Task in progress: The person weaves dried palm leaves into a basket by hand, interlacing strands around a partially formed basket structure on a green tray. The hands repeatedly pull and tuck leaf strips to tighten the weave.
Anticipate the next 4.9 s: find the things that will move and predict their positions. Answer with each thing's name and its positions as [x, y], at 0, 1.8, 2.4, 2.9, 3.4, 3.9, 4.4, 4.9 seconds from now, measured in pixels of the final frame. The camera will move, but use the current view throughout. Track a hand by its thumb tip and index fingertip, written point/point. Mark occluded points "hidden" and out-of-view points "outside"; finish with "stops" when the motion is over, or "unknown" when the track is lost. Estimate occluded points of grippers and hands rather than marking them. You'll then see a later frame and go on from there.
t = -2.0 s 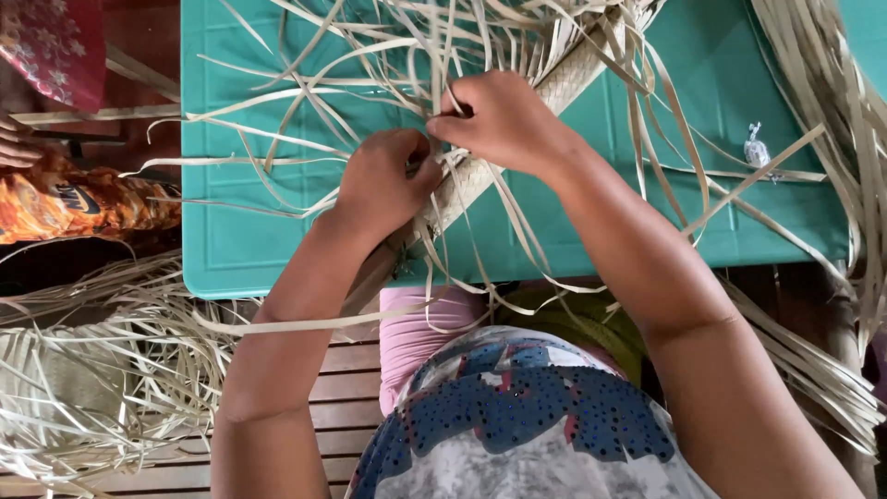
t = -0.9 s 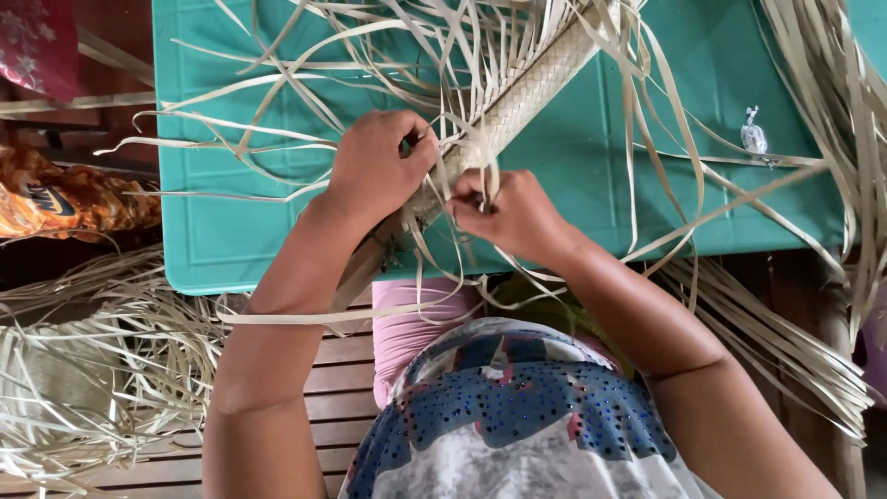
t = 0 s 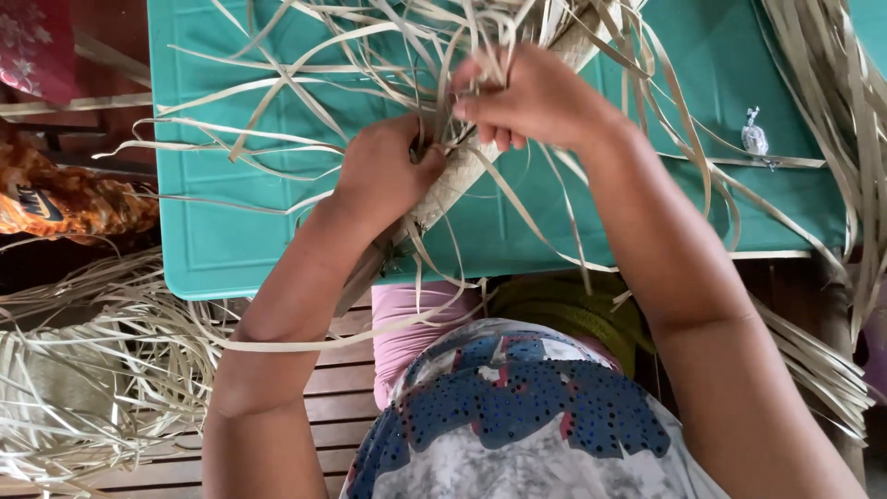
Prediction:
partly woven palm-leaf piece with loose strands: [482, 132] [489, 135] [497, 131] [496, 136] [503, 138] [517, 125] [507, 133] [490, 135]
left hand: [433, 150]/[425, 155] [441, 147]/[434, 156] [442, 142]/[436, 152] [453, 145]/[434, 152] [487, 27]/[486, 35] outside [479, 352]/[415, 336] [455, 348]/[456, 352]

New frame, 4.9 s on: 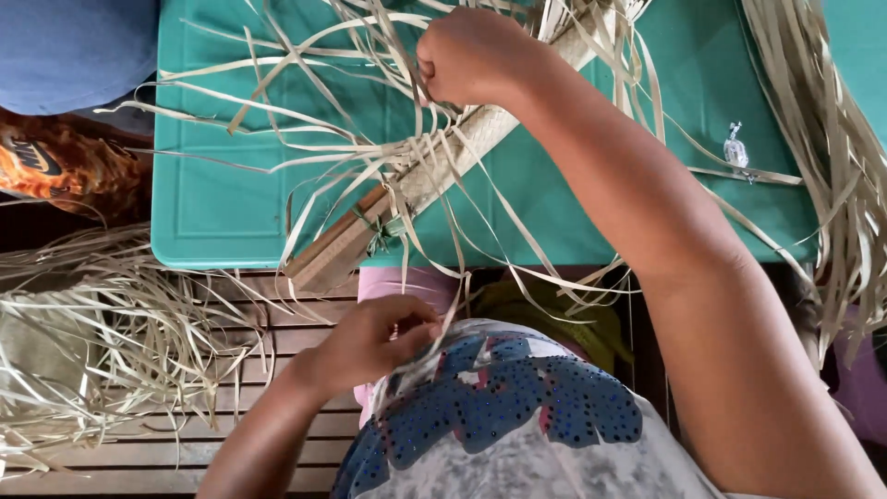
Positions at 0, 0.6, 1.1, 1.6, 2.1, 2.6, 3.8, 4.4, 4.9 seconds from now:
partly woven palm-leaf piece with loose strands: [485, 125] [502, 115] [513, 106] [505, 107] [507, 106] stops
left hand: [434, 324]/[435, 330] [444, 151]/[440, 154] [422, 140]/[452, 104] [404, 133]/[400, 137] [403, 133]/[397, 147] [409, 134]/[406, 130] [403, 129]/[404, 132] [406, 120]/[402, 125] [415, 119]/[399, 125]
right hand: [435, 84]/[434, 90] [436, 91]/[466, 89] [87, 131]/[111, 101] [434, 111]/[434, 113] [421, 123]/[423, 122] [418, 155]/[427, 159] [418, 126]/[432, 114] [452, 131]/[464, 116] [428, 157]/[442, 153]

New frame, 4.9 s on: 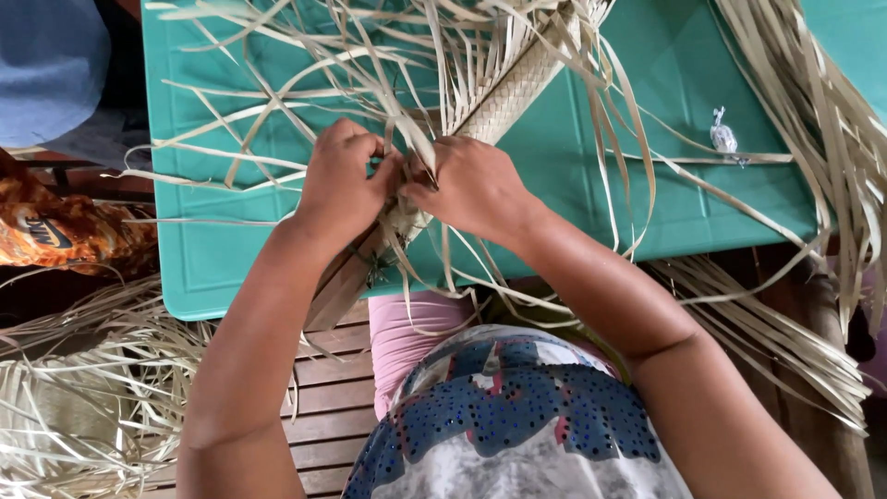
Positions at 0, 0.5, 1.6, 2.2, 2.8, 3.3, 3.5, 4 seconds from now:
left hand: [395, 150]/[380, 157] [396, 159]/[384, 153] [402, 149]/[395, 169] [411, 144]/[401, 150] [407, 146]/[371, 164] [408, 145]/[376, 168] [410, 139]/[387, 164] [413, 131]/[404, 158]
right hand: [411, 187]/[425, 179] [414, 94]/[425, 103] [409, 187]/[426, 181] [443, 217]/[457, 212] [419, 62]/[431, 22] [415, 132]/[440, 147] [426, 178]/[441, 178] [449, 190]/[464, 189]

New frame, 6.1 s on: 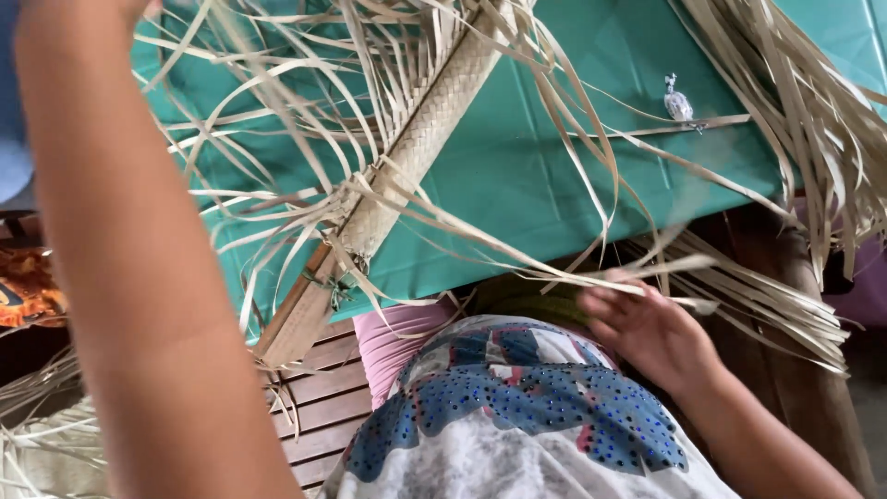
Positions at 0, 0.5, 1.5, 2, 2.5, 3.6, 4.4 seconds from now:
left hand: [184, 8]/[201, 22] [360, 166]/[347, 181] [355, 154]/[331, 172] [357, 142]/[317, 169] [314, 108]/[333, 144] [293, 162]/[309, 142] [384, 122]/[401, 99]
right hand: [655, 300]/[616, 283] [464, 163]/[463, 155] [356, 134]/[362, 131] [389, 226]/[387, 224] [393, 115]/[381, 124] [366, 128]/[394, 131] outside/[95, 121]

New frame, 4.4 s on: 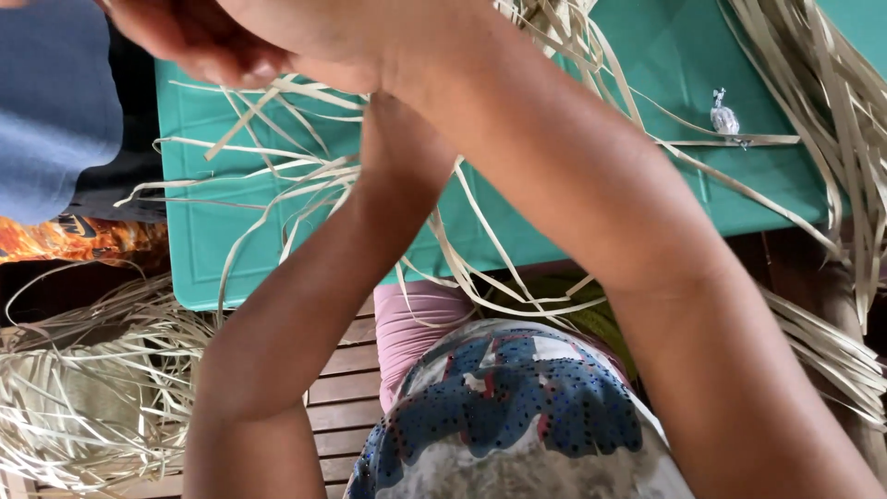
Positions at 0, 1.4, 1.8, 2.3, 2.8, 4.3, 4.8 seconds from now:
partly woven palm-leaf piece with loose strands: [478, 122] [476, 116] [473, 114] [460, 120] stops
left hand: [434, 113]/[452, 93] [369, 153]/[370, 157] [359, 162]/[359, 164] [360, 157]/[365, 167] [369, 153]/[364, 169] [373, 158]/[376, 160] [384, 156]/[373, 161]
right hand: outside/[208, 63] [394, 130]/[394, 120] [357, 138]/[378, 129] [357, 141]/[385, 131] [374, 194]/[382, 203] [396, 130]/[390, 141] [390, 131]/[410, 143]

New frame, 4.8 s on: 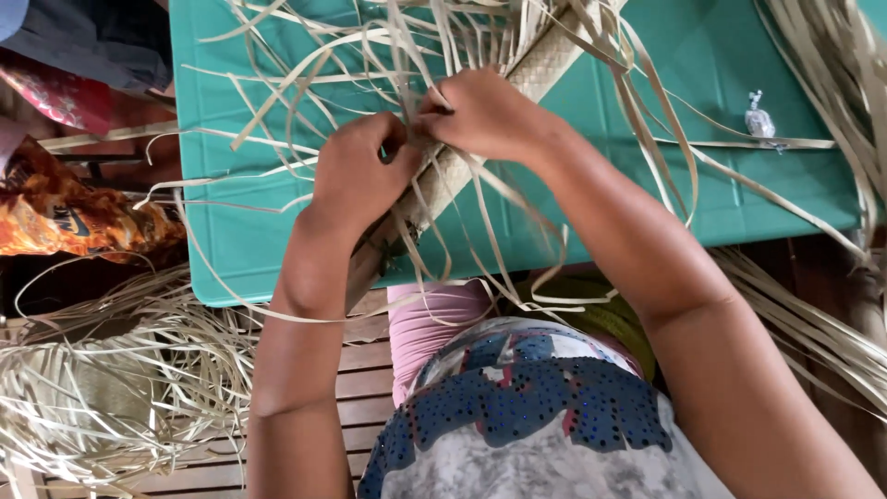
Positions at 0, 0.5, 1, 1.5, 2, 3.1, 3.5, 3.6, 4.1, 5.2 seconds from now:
left hand: [411, 150]/[398, 155] [402, 145]/[405, 154] [412, 137]/[408, 149] [418, 138]/[408, 146] [409, 136]/[384, 155] [422, 130]/[401, 156] [430, 128]/[409, 149] [436, 132]/[409, 151] [427, 132]/[411, 148] [441, 122]/[430, 141]
right hand: [419, 124]/[439, 137] [420, 187]/[456, 189] [462, 147]/[459, 143] [447, 188]/[445, 193] [418, 21]/[433, 42] [482, 121]/[482, 119] [459, 171]/[467, 178] [462, 137]/[464, 150] outside/[484, 7] [498, 136]/[499, 141]

